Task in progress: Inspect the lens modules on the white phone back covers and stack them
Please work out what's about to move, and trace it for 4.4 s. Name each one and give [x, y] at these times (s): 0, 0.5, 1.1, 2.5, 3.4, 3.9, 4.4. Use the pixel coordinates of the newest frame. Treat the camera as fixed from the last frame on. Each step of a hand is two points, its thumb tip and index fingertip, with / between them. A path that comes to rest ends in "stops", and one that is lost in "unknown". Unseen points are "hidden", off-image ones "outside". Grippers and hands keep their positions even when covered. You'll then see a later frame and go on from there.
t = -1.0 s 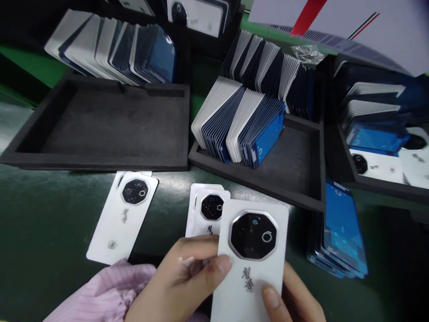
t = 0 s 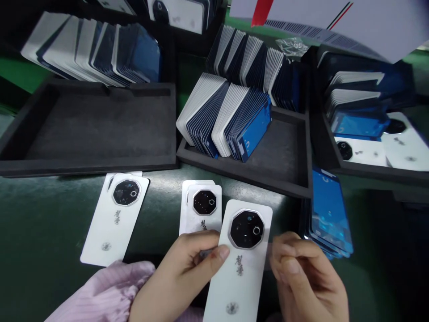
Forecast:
white phone back cover: [239, 264] [238, 266] [238, 265] [199, 231] [195, 218] stops
white phone back cover: [116, 219] [116, 219] [116, 219] [122, 228] [227, 255] stops
clear protective film: [267, 253] [251, 239] [247, 233] hidden hidden hidden hidden
left hand: [228, 245]/[212, 274] [229, 247]/[218, 276] [231, 248]/[217, 278] [135, 234]/[115, 211] [216, 243]/[204, 261] [218, 248]/[211, 266] [216, 248]/[208, 265]
right hand: [279, 251]/[279, 261] [265, 241]/[264, 247] [261, 237]/[263, 241] [211, 247]/[214, 237] [274, 235]/[260, 242] [252, 245]/[243, 261] [253, 240]/[238, 253]

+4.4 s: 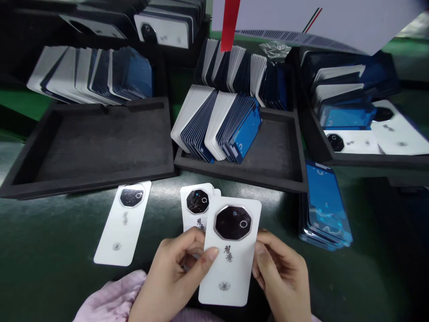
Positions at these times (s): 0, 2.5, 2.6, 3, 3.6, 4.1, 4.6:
white phone back cover: [229, 252] [204, 261] [204, 261] [206, 260] [212, 256] [218, 261] [225, 270]
left hand: [218, 248]/[211, 266] [211, 259]/[222, 283] [210, 261]/[222, 285] [212, 260]/[222, 284] [210, 249]/[218, 284] [211, 246]/[227, 264] [221, 250]/[215, 284]

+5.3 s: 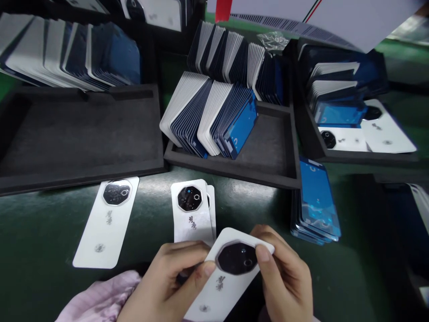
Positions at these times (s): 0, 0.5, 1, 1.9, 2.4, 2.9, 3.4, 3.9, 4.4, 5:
white phone back cover: [225, 279] [218, 275] [219, 276] [220, 280] [220, 281] [220, 278] [220, 277] [221, 276] [215, 267] [218, 271]
clear protective film: hidden [157, 295] [158, 294] [161, 302] [160, 300] [161, 298] [160, 300] [162, 296] [159, 291] [157, 285]
left hand: [218, 265]/[207, 296] [210, 249]/[218, 261] [212, 250]/[218, 278] [216, 256]/[214, 292] [219, 255]/[216, 295] [219, 254]/[216, 294] [214, 255]/[215, 286] [215, 250]/[216, 280] [205, 239]/[216, 257] [202, 250]/[206, 282]
right hand: [256, 241]/[254, 268] [245, 267]/[236, 241] [247, 255]/[232, 252] [254, 247]/[254, 269] [255, 245]/[252, 270] [253, 246]/[252, 267] [256, 239]/[257, 268] [263, 236]/[254, 260] [238, 258]/[243, 284] [240, 260]/[247, 287]

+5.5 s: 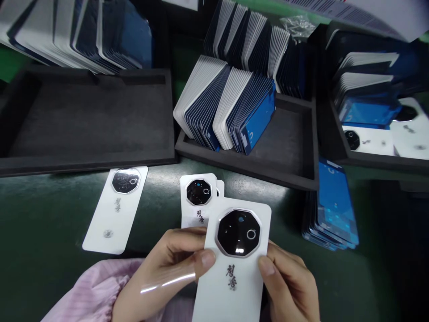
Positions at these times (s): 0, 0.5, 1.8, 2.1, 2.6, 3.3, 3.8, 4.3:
white phone back cover: [233, 272] [235, 271] [237, 253] [235, 262] [239, 267] [228, 242] [228, 242] [237, 254]
clear protective film: [168, 283] [161, 291] hidden hidden [168, 288] hidden hidden hidden
left hand: [219, 252]/[222, 281] [217, 254]/[228, 246] [220, 301]/[226, 246] [213, 273]/[229, 253] [210, 258]/[224, 257] [215, 238]/[206, 270] [217, 255]/[227, 250] [231, 244]/[228, 245]
right hand: [257, 250]/[256, 284] [263, 249]/[253, 287] [242, 238]/[227, 248] [251, 241]/[237, 258] unknown

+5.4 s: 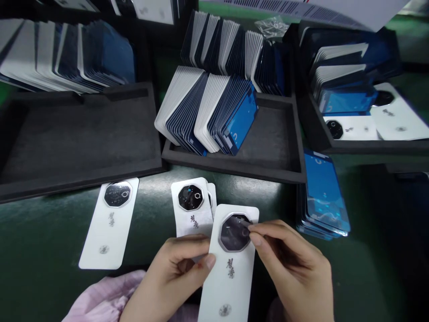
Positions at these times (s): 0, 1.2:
white phone back cover: [229, 267] [196, 231]
white phone back cover: [111, 223] [127, 218]
left hand: [221, 253]/[232, 277] [133, 221]/[104, 213]
right hand: [250, 233]/[248, 235] [223, 239]/[224, 219]

